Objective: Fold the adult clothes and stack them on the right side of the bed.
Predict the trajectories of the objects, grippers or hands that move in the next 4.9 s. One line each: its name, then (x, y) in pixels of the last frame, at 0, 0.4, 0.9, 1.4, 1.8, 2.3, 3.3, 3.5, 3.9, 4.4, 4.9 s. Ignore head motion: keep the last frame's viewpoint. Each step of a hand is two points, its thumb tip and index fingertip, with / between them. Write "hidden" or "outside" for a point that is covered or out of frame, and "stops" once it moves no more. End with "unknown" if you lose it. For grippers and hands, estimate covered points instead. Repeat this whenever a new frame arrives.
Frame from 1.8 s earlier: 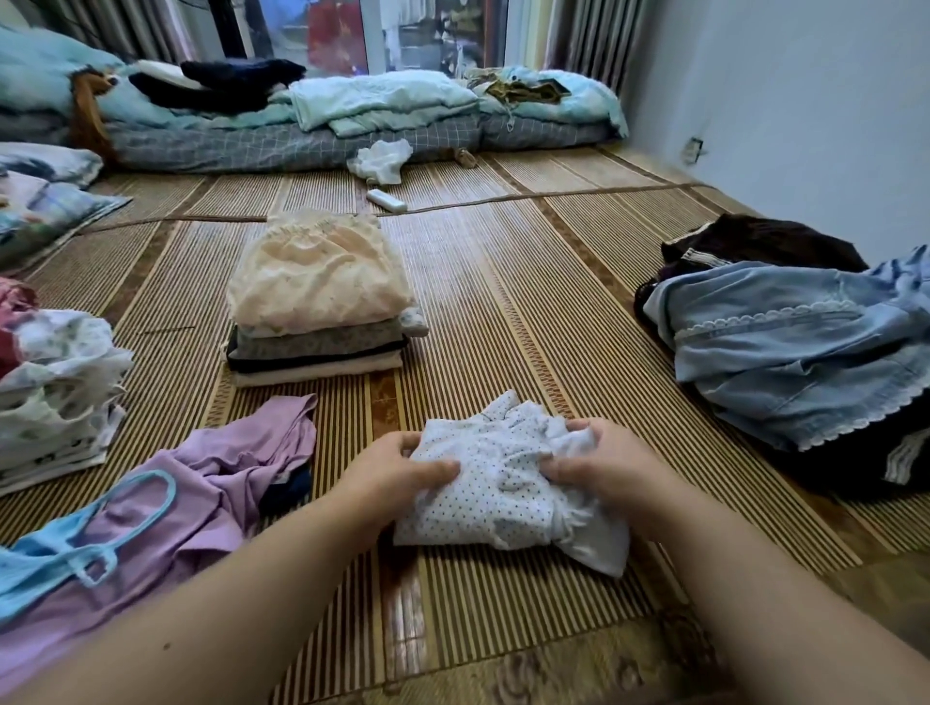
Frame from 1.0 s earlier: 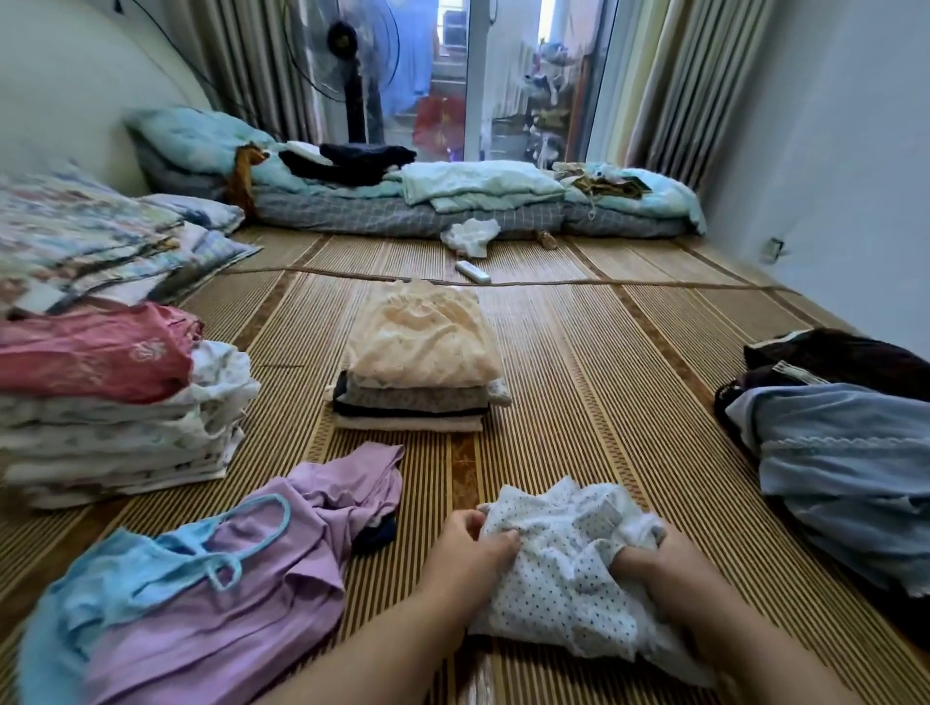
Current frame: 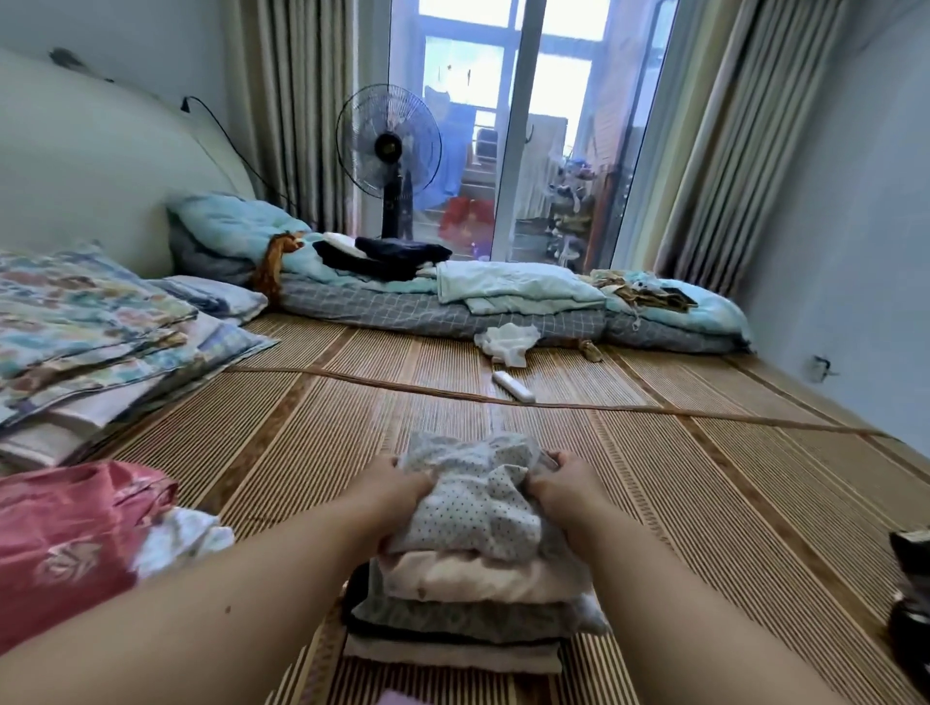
white polka-dot garment: (472, 497) (469, 493) (507, 546) stops
left hand: (436, 476)/(417, 483) (425, 478)/(407, 475) outside outside outside unknown
right hand: (521, 472)/(527, 465) (512, 463)/(529, 455) outside outside outside unknown

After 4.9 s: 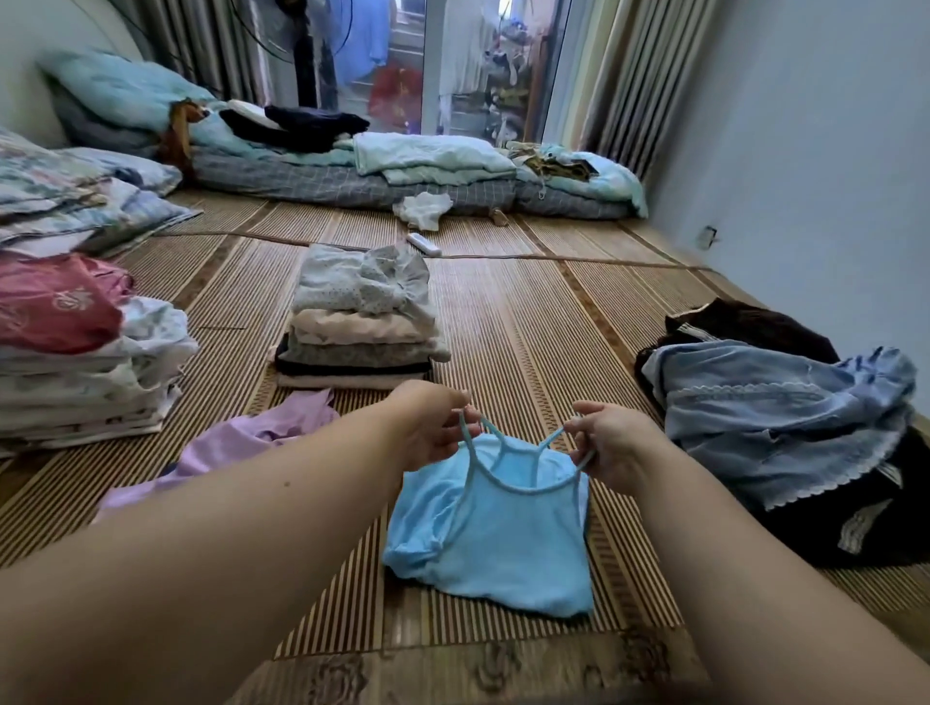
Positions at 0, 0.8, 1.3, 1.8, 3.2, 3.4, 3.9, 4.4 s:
light blue camisole: (501, 531) (484, 509) (481, 525) (462, 495) (524, 490) (489, 475) (171, 324) (26, 301)
left hand: (467, 400)/(475, 415) (431, 502)/(441, 484) (407, 518)/(400, 529) (403, 495)/(365, 481) (521, 491)/(523, 466) (474, 476)/(491, 437) (161, 329)/(170, 300) outside
right hand: (573, 431)/(566, 413) (472, 600)/(463, 518) (561, 530)/(563, 555) (519, 492)/(518, 483) (545, 521)/(539, 505) (505, 477)/(470, 455) (189, 317)/(196, 301) (49, 264)/(87, 244)

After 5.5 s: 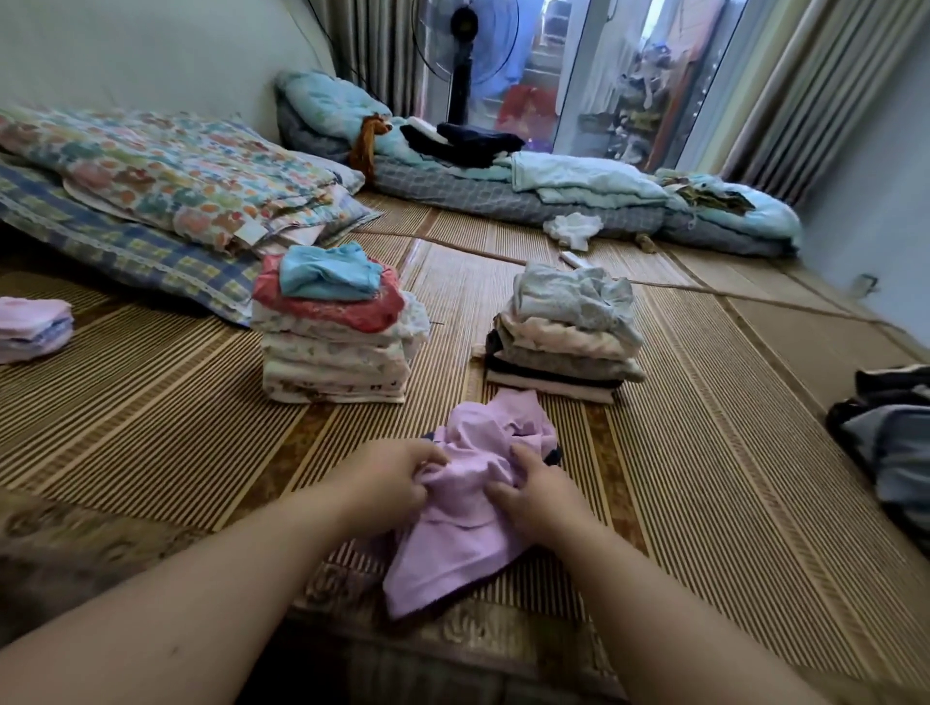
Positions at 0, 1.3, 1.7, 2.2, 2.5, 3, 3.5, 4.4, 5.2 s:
lilac polo shirt with navy collar: (468, 494) (520, 479) (557, 462) (598, 440) (555, 478) (527, 471) (576, 360) (669, 359) (611, 390)
left hand: (419, 491)/(454, 468) (469, 366)/(507, 380) (535, 450)/(529, 414) (466, 408)/(475, 397) (414, 397)/(428, 404) (495, 341)/(538, 315) (551, 95)/(602, 96) (579, 83)/(591, 107) (513, 240)/(540, 239)
right hand: (484, 479)/(504, 449) (496, 439)/(516, 401) (579, 373)/(563, 366) (823, 282)/(790, 286) (716, 418)/(681, 424) (606, 448)/(606, 447) (758, 133)/(820, 117) (903, 53)/(855, 121) (860, 213)/(881, 239)

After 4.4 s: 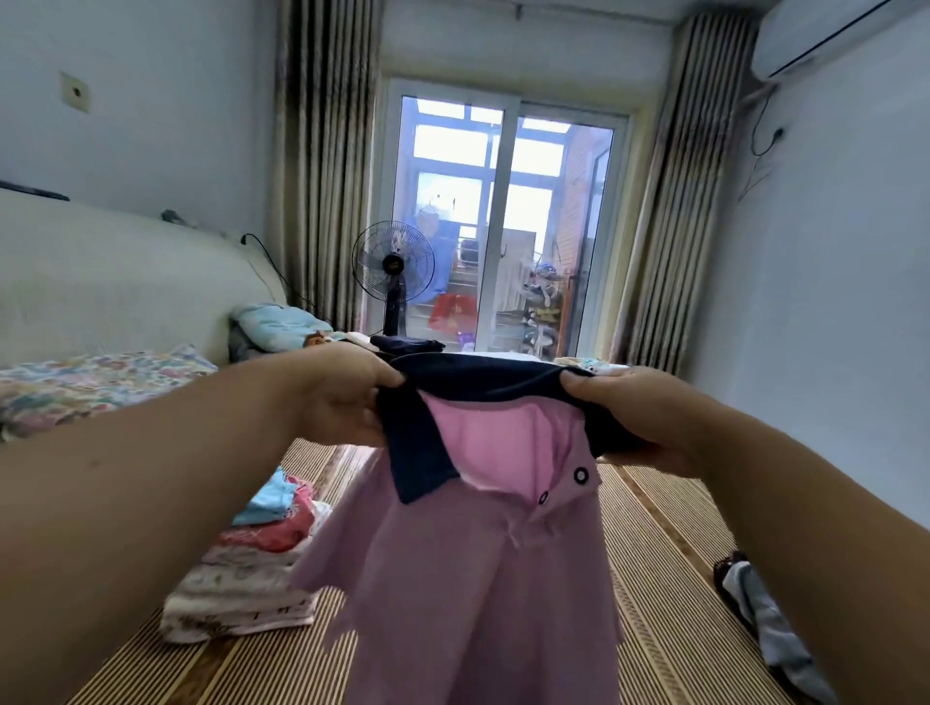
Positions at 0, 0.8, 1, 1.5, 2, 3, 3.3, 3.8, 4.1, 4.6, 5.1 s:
lilac polo shirt with navy collar: (480, 567) (445, 597) (470, 596) (490, 654) (496, 687) outside outside outside outside outside outside
left hand: (403, 386)/(410, 401) (369, 484)/(392, 479) (378, 448)/(397, 463) (389, 526)/(392, 519) (421, 450)/(400, 476) (391, 558)/(390, 570) (403, 582)/(393, 602) (342, 676)/(324, 690) (337, 653)/(336, 666) (362, 698)/outside (305, 650)/(333, 601)
right hand: (551, 380)/(554, 404) (577, 452)/(593, 467) (592, 433)/(594, 447) (610, 495)/(626, 475) (631, 492)/(676, 489) (551, 601)/(560, 587) (526, 615)/(535, 602) outside (628, 696)/outside outside (641, 700)/(637, 670)

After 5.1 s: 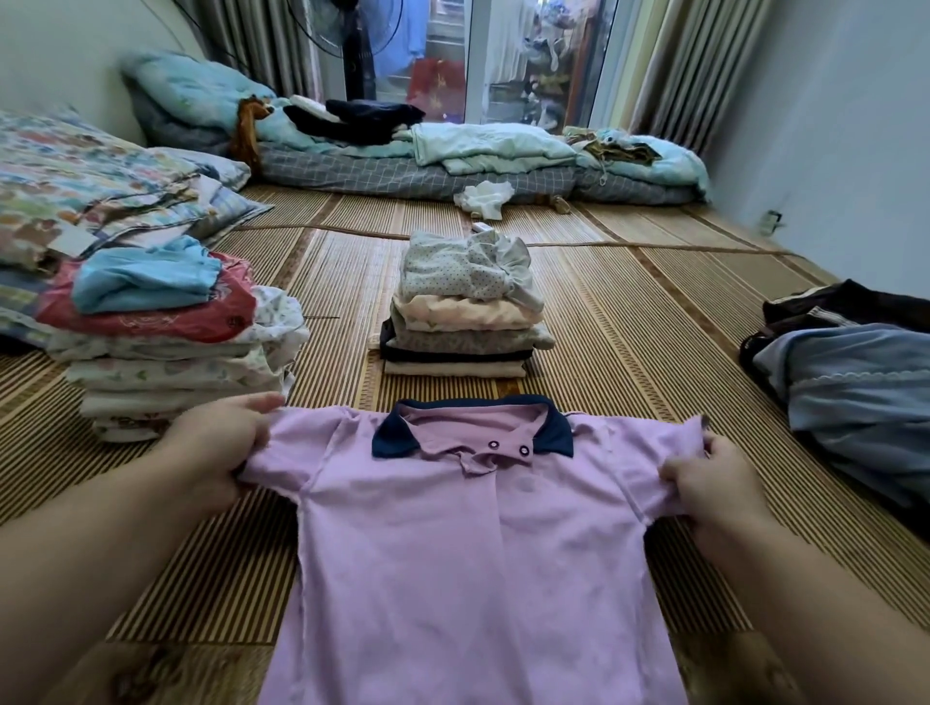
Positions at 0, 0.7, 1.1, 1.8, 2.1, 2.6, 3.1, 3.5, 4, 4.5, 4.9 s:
lilac polo shirt with navy collar: (477, 552) (473, 563) (478, 545) (461, 484) (456, 484) (465, 508) (487, 544) (504, 502) (488, 480) (469, 473) (471, 479)
left hand: (266, 445)/(296, 393) (387, 435)/(365, 432) (368, 412)/(372, 413) (327, 485)/(326, 484) (347, 443)/(378, 435) (416, 500)/(371, 490) (386, 586)/(436, 571) (443, 548)/(479, 530) (451, 474)/(448, 490) (404, 419)/(407, 442) (436, 465)/(424, 428)
right hand: (666, 472)/(664, 445) (552, 435)/(566, 421) (555, 412)/(550, 409) (581, 497)/(575, 503) (555, 476)/(540, 472) (559, 468)/(537, 447) (518, 637)/(480, 578) (572, 607)/(530, 529) (586, 537)/(570, 515) (511, 435)/(537, 392) (491, 443)/(503, 415)

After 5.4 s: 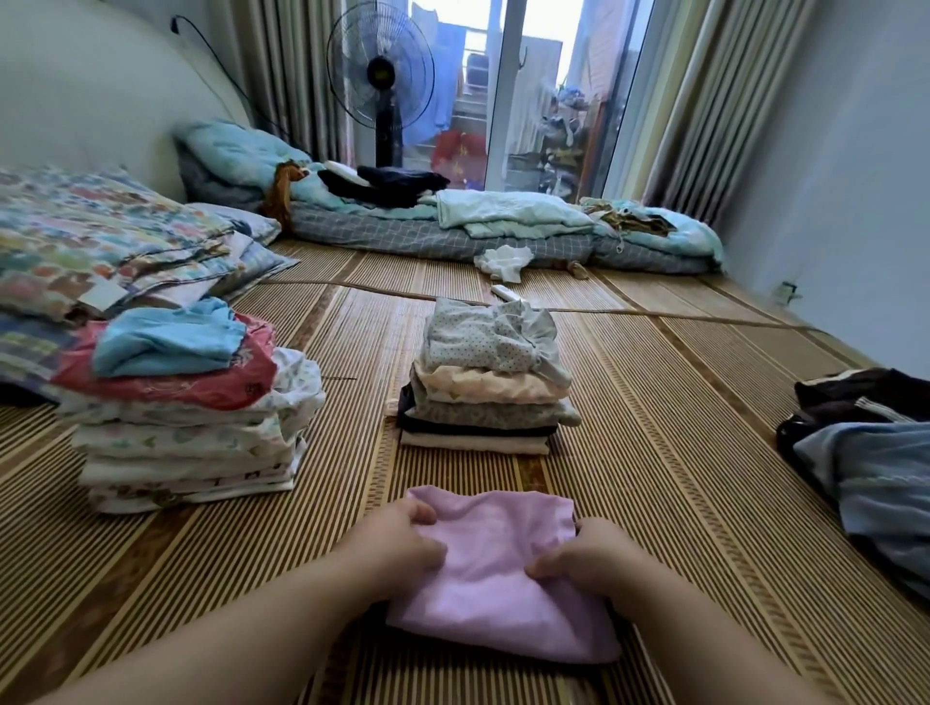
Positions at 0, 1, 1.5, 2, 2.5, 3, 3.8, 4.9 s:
lilac polo shirt with navy collar: (497, 574) (489, 359) (486, 364) (478, 338) stops
light denim garment with lace trim: (875, 487) (875, 487) (875, 487) (875, 487) (879, 549) (810, 561) (455, 541) (420, 416)
dark brown jacket with striped cuffs: (865, 397) (865, 397) (865, 397) (865, 397) (865, 397) outside (727, 578) (699, 486)
black garment with white stripes: hidden hidden hidden outside outside outside outside (320, 688)
left hand: (442, 542)/(441, 504) (483, 322)/(459, 306) (495, 320)/(465, 288) (824, 516)/(781, 410) outside (926, 572)/outside (452, 618)/(482, 534) (506, 486)/(480, 360)
right hand: (526, 572)/(542, 556) (541, 297)/(545, 317) (540, 288)/(558, 281) (881, 446)/(898, 376) outside outside (478, 670)/(517, 623) (701, 263)/(722, 279)

